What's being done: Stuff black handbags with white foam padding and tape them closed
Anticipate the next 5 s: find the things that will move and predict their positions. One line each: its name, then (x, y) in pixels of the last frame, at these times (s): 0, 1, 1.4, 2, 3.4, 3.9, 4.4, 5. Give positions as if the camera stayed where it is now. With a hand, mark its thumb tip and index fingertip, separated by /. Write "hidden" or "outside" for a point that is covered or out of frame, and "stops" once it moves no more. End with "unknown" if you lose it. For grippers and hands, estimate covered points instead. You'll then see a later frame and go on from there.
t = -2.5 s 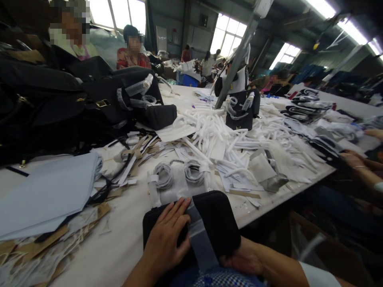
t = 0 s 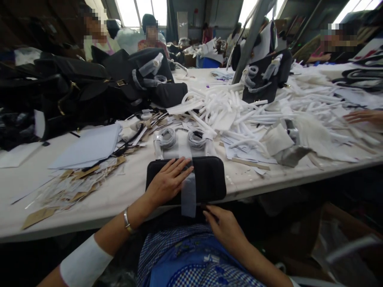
translucent plastic strip: (189, 191) (190, 208) (190, 208) (191, 210) (189, 186) (188, 178) (189, 179) (190, 186)
left hand: (182, 180)/(194, 169) (186, 190)/(193, 174) (183, 196)/(195, 182) (182, 200)/(196, 192) (192, 239)/(198, 207) (188, 206)/(197, 198) (189, 203)/(195, 200) (189, 204)/(196, 201)
right hand: (204, 214)/(199, 207) (191, 248)/(192, 253) (195, 253)/(194, 261) (202, 249)/(199, 254) (207, 194)/(193, 188) (208, 193)/(193, 188) (208, 206)/(198, 199) (195, 219)/(195, 221)

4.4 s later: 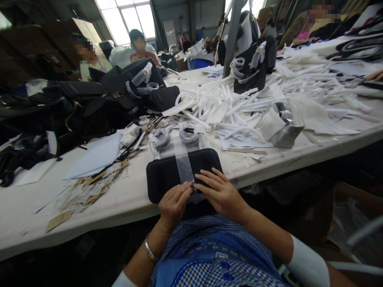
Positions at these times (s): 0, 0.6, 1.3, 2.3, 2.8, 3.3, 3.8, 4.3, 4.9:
translucent plastic strip: (186, 171) (188, 177) (189, 184) (191, 191) (191, 192) (194, 190) (192, 187) (189, 176) (191, 179)
left hand: (188, 192)/(193, 189) (188, 193)/(194, 190) (184, 200)/(195, 190) (190, 198)/(196, 193) (190, 187)/(193, 171) (191, 194)/(192, 161) (192, 197)/(192, 162) (195, 195)/(192, 161) (191, 196)/(194, 163)
right hand: (206, 193)/(195, 187) (195, 207)/(197, 210) (195, 215)/(200, 227) (194, 221)/(197, 236) (196, 223)/(198, 236) (205, 224)/(212, 237) (207, 174)/(199, 172) (177, 143)/(178, 141) (179, 145)/(179, 142)

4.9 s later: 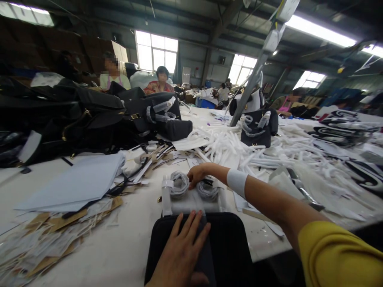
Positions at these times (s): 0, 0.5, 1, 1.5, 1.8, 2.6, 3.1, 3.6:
black handbag: (199, 238) (198, 243) (199, 239) (200, 235) (197, 222) stops
translucent plastic strip: (205, 251) (207, 264) (207, 269) (208, 275) (204, 251) (207, 266) (204, 240) (203, 239)
left hand: (202, 283)/(210, 226) (199, 283)/(210, 225) (204, 279)/(206, 225) (205, 273)/(209, 224) (202, 255)/(206, 214) unknown
right hand: (191, 191)/(189, 186) (189, 180)/(187, 178) (206, 226)/(198, 211) outside (220, 277)/(206, 272) outside (209, 240)/(204, 242) (202, 227)/(202, 227)

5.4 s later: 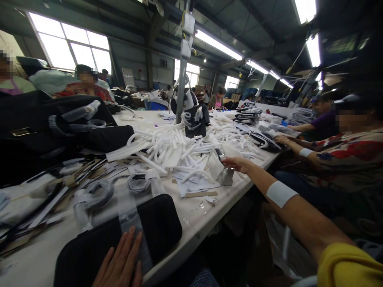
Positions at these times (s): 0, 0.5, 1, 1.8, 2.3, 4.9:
black handbag: (120, 235) (120, 235) (120, 235) (126, 239) (126, 237) (112, 200)
translucent plastic strip: (134, 231) (133, 227) (132, 224) (103, 248) (103, 258) hidden
right hand: (224, 156)/(224, 159) (237, 171)/(236, 171) (232, 181)/(234, 184) (143, 236)/(153, 226) (128, 229)/(132, 217) (92, 262)/(96, 196)

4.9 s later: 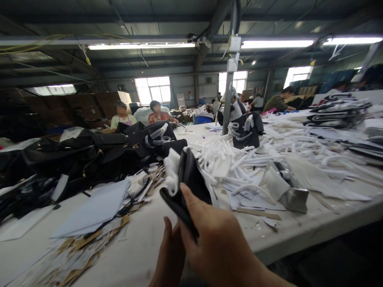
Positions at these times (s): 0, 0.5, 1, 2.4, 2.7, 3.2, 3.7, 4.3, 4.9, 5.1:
black handbag: (188, 191) (182, 239) (184, 243) (186, 237) stops
translucent plastic strip: hidden (175, 229) (175, 229) (184, 240) (185, 245) (187, 241) (188, 242) stops
left hand: (173, 226)/(180, 208) (121, 243)/(123, 236) (159, 240)/(160, 218) (176, 266)/(164, 236) outside/(184, 274) outside/(180, 272) outside/(187, 250) outside/(186, 241) (188, 284)/(189, 238) (184, 281)/(188, 237)
right hand: (182, 224)/(182, 186) (182, 269)/(173, 260) (210, 230)/(206, 211) outside outside (216, 281)/(212, 277) (214, 277)/(205, 269) (214, 274)/(204, 271) (208, 274)/(206, 285) (210, 279)/outside

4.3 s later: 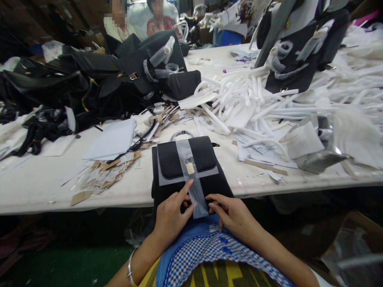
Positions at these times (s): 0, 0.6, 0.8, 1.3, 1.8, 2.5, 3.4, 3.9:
left hand: (189, 206)/(190, 181) (190, 203)/(193, 178) (187, 202)/(193, 178) (185, 201)/(190, 188) (193, 164)/(188, 148) (189, 141)/(190, 139) (159, 168)/(146, 156) (157, 165)/(156, 157)
right hand: (211, 205)/(204, 201) (207, 204)/(203, 208) (208, 207)/(205, 215) (211, 196)/(204, 187) (203, 164)/(203, 148) (205, 157)/(207, 142) (219, 178)/(224, 164) (221, 169)/(225, 151)

